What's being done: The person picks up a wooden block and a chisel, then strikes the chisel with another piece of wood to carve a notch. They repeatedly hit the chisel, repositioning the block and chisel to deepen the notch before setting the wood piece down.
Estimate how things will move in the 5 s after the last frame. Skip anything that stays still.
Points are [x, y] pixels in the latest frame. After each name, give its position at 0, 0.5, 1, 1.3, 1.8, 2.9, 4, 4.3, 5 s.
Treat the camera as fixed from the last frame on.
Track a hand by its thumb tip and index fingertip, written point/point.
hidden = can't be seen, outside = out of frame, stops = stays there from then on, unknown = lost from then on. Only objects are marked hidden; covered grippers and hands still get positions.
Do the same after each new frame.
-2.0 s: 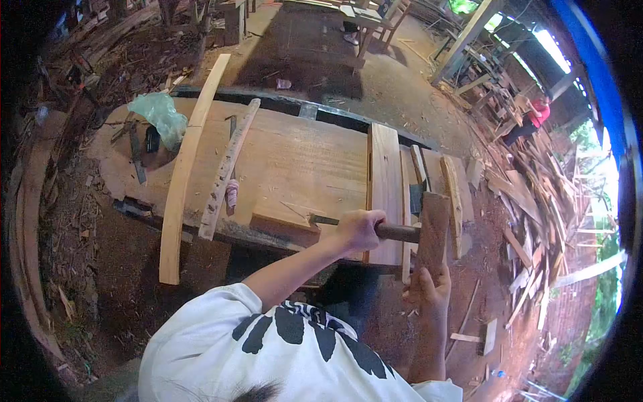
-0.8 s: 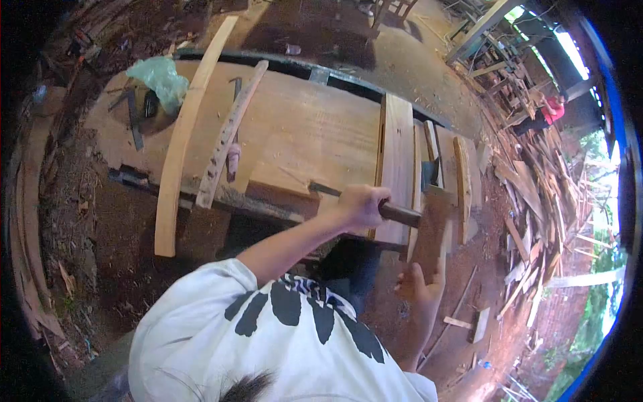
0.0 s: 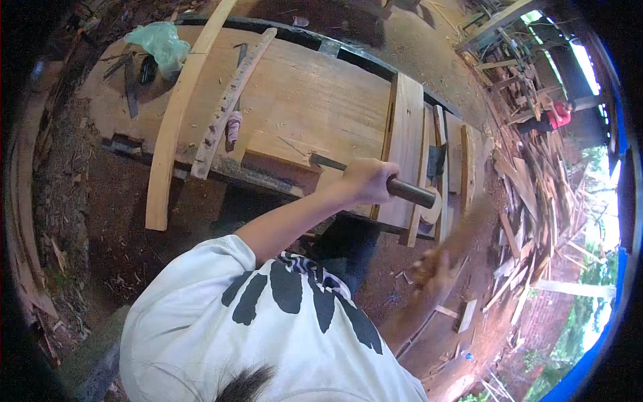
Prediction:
wooden-handled chisel: [375, 181] [372, 183] [371, 183] [389, 225] [394, 256] [383, 191] [378, 168] stops
flat wooden striking stick: [457, 241] [435, 227] [461, 240] [463, 248] [469, 273] [463, 229] [459, 226] [460, 223] [481, 224]
left hand: [393, 189]/[390, 180] [390, 192]/[388, 183] [389, 194]/[388, 186] [401, 238]/[407, 225] [311, 157]/[307, 141] [392, 204]/[394, 191] [394, 173]/[392, 164] [393, 177]/[392, 168] [393, 181]/[392, 170]
right hand: [445, 248]/[445, 244] [425, 241]/[428, 236] [450, 250]/[449, 246] [461, 260]/[447, 237] [463, 285]/[458, 271] [469, 241]/[460, 217] [452, 247]/[435, 239] [453, 245]/[436, 238] [456, 255]/[457, 241]

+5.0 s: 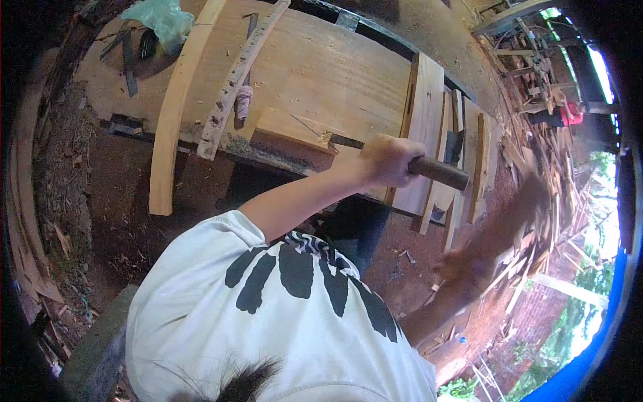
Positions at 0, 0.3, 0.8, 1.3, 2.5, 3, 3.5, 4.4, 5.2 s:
wooden-handled chisel: [401, 161] [401, 157] [403, 163] [401, 164] [408, 139] [407, 137] [406, 139] [403, 150] [394, 157]
flat wooden striking stick: [499, 227] [486, 218] [487, 225] [521, 249] [494, 232] [518, 225] [511, 221] [484, 179] [503, 222]
left hand: [415, 170]/[415, 159] [417, 165]/[416, 157] [415, 171]/[414, 162] [414, 174]/[414, 166] [427, 147]/[425, 135] [426, 142]/[422, 133] [422, 144]/[419, 136] [415, 157]/[416, 148] [406, 165]/[406, 158]
right hand: [474, 256]/[474, 240] [478, 247]/[478, 240] [507, 245]/[502, 234] [490, 246]/[482, 235] [488, 248]/[486, 242] [504, 247]/[502, 239] [499, 247]/[488, 238] [469, 213]/[484, 209] [492, 233]/[474, 232]

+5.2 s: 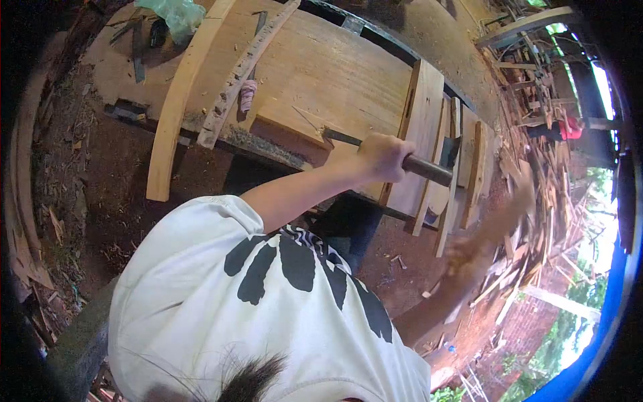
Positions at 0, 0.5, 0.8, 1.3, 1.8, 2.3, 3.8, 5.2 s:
wooden-handled chisel: [390, 157] [384, 160] [380, 161] [376, 164] [374, 167] [385, 168] [269, 80] [268, 81]
flat wooden striking stick: [495, 223] [469, 243] [475, 253] [436, 227] [468, 259] [454, 242] [424, 211] [371, 69]
left hand: [402, 165]/[402, 158] [397, 170]/[397, 163] [392, 174]/[395, 167] [389, 177]/[391, 169] [386, 180]/[388, 173] [397, 180]/[397, 171] [292, 67]/[274, 61] [291, 69]/[272, 72]
right hand: [484, 233]/[466, 233] [436, 232]/[434, 229] [440, 234]/[427, 233] [433, 243]/[425, 243] [459, 262]/[449, 259] [451, 253]/[443, 249] [420, 225]/[413, 224] [391, 143]/[399, 117]

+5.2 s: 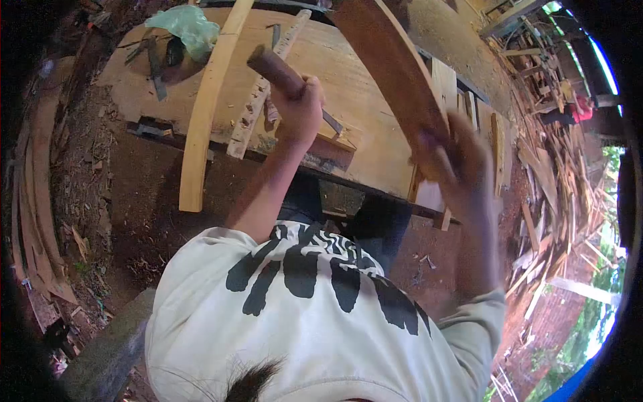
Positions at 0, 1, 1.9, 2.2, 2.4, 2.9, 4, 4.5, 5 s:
wooden-handled chisel: [295, 90] [306, 94] [310, 104] [310, 101] [309, 101] hidden [301, 110] [297, 116] [293, 125]
flat wooden striking stick: [394, 72] [215, 54] [218, 37] hidden hidden hidden hidden [337, 20] [404, 124]
left hand: [315, 78]/[298, 81] [318, 76]/[306, 76] [325, 77]/[309, 77] [325, 90]/[316, 86] [325, 86]/[315, 86] [326, 97]/[317, 90] [309, 95]/[291, 92] [302, 98]/[288, 99] [290, 102]/[281, 103]
right hand: [419, 138]/[422, 114] [287, 88]/[281, 65] [319, 115]/[306, 92] [325, 119]/[307, 93] [326, 130]/[308, 102] [304, 104]/[279, 73] [320, 111]/[290, 74] [338, 42]/outside [404, 142]/[412, 129]

